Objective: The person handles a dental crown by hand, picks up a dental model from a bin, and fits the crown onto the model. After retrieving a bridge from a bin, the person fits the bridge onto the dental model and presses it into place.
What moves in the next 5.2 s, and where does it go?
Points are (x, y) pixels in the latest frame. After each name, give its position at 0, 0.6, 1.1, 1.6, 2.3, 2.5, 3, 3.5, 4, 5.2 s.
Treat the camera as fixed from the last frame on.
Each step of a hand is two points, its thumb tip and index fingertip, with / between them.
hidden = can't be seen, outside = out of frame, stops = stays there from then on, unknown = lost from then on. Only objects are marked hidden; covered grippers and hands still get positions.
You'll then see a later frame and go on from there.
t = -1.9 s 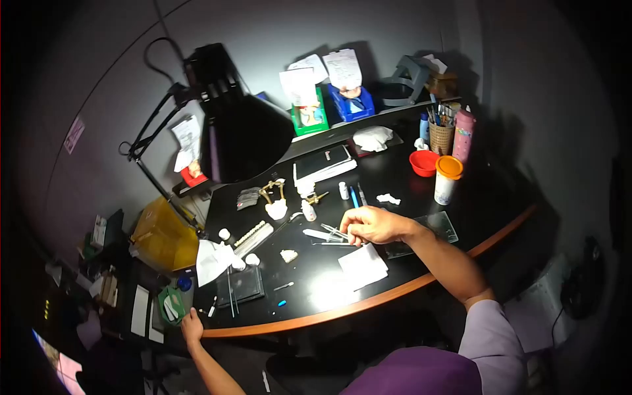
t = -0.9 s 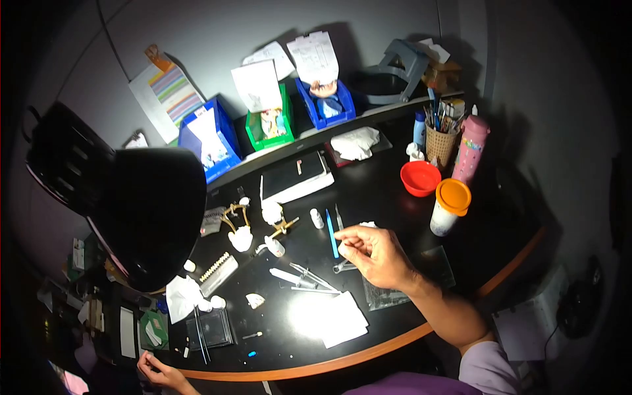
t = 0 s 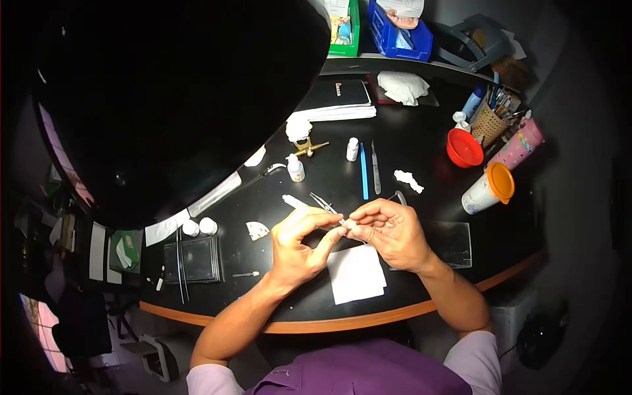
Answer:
right hand: (354, 230)/(351, 219) (351, 230)/(349, 223) (351, 232)/(347, 225) (350, 234)/(350, 225) (351, 234)/(348, 227) (352, 234)/(349, 226) (352, 232)/(347, 226) (352, 232)/(344, 227) stops

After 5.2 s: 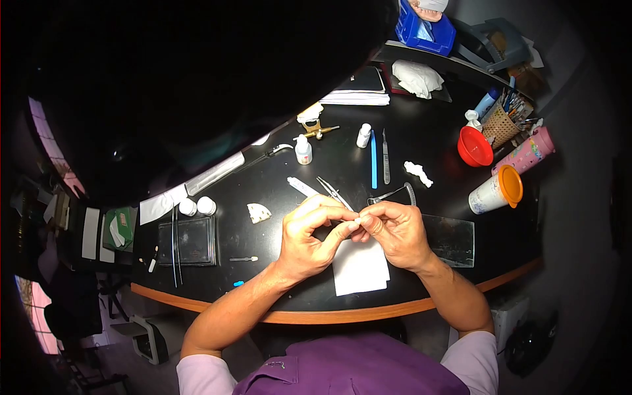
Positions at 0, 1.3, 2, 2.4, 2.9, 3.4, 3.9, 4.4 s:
left hand: (354, 224)/(355, 216) (353, 224)/(354, 213) (352, 222)/(354, 213) (348, 220)/(351, 214) (346, 222)/(349, 220) (344, 219)/(348, 219) (346, 226)/(345, 218) (342, 233)/(344, 227)
right hand: (363, 218)/(353, 219) (364, 219)/(354, 221) (359, 225)/(359, 214) (357, 222)/(357, 213) (359, 228)/(355, 218) (355, 224)/(349, 215) (355, 230)/(352, 222) outside

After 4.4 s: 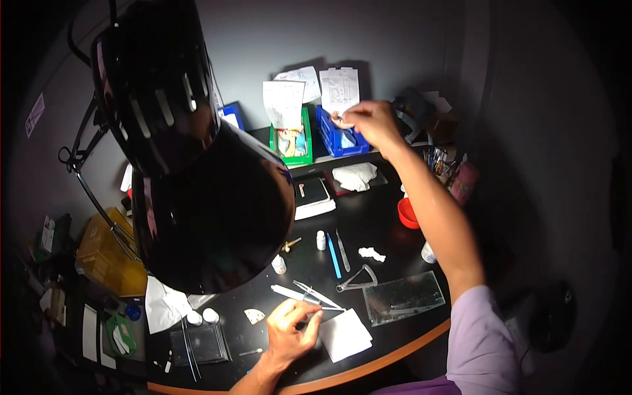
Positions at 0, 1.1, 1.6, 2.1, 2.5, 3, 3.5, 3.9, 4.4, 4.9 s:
left hand: (318, 312)/(318, 308) (315, 318)/(317, 308) (315, 316)/(317, 306) (314, 319)/(316, 308) (315, 320)/(316, 310) (319, 320)/(319, 309) (317, 317)/(320, 307) (317, 316)/(317, 312) (307, 327)/(301, 329) (337, 392)/(325, 391)
right hand: (345, 118)/(343, 117) (336, 115)/(343, 108) (333, 110)/(341, 105) (333, 111)/(338, 106) (344, 126)/(337, 119) (350, 121)/(342, 117) (349, 127)/(334, 119) (345, 128)/(333, 117) (386, 129)/(374, 118) (424, 377)/(415, 361)

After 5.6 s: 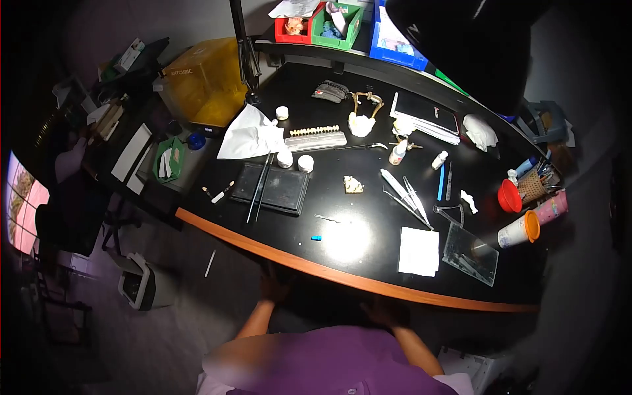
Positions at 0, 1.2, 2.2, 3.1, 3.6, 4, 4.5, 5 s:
blue plastic bin with paper slip: (501, 96) (501, 96) (501, 96) (501, 96) (501, 96) (502, 91) (507, 96) (517, 104)
left hand: (295, 279)/(266, 258) (316, 277)/(315, 265) (287, 272)/(277, 249) (279, 273)/(271, 252) (285, 272)/(265, 255) (280, 268)/(267, 252) (285, 268)/(264, 250) (286, 268)/(264, 249)
right hand: (363, 306)/(372, 292) (390, 342)/(380, 332) (489, 240)/(485, 223) (490, 188)/(485, 174) (502, 126)/(507, 132) (490, 96)/(515, 103) (498, 104)/(522, 113) (472, 72)/(483, 77)

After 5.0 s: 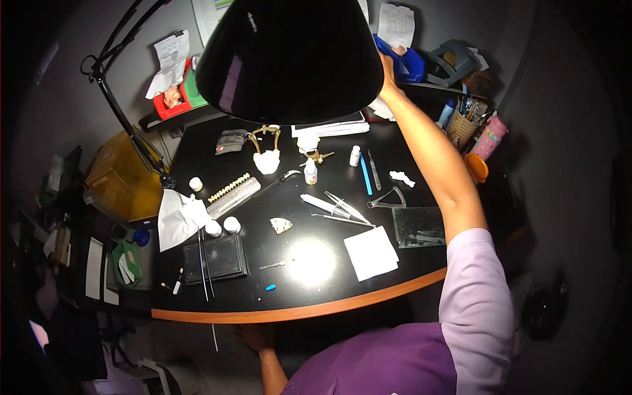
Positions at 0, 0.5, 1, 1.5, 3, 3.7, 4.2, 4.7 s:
brass articulator with white dental model: (311, 148) (311, 148) (311, 148) (311, 148) (311, 128) (390, 92) (386, 136) (386, 137)
right hand: (349, 57)/(363, 55) (358, 61)/(368, 60) (371, 59)/(380, 60) (376, 65)/(386, 67) (300, 128)/(308, 110) (396, 77)/(382, 77) (379, 135)/(380, 130) (381, 144)/(386, 127)

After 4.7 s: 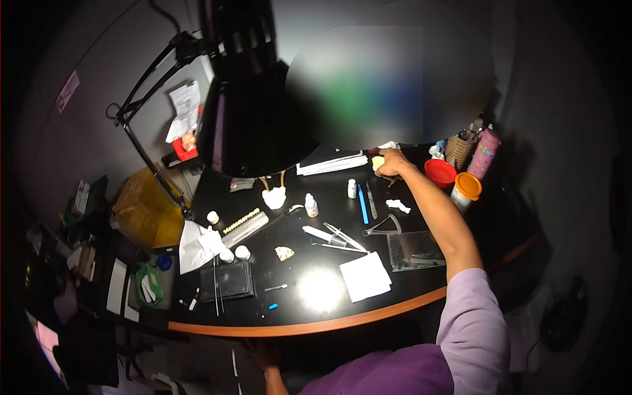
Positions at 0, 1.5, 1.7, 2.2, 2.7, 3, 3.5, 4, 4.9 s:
brass articulator with white dental model: (383, 167) hidden hidden hidden hidden hidden (353, 71) (364, 210) (354, 205)
right hand: (378, 174)/(382, 157) (369, 114)/(375, 114) (353, 85)/(359, 84) (342, 83)/(349, 77) (343, 86)/(349, 79) (346, 76)/(350, 71) (363, 80)/(367, 80) (384, 208)/(378, 206) (354, 220)/(345, 202)

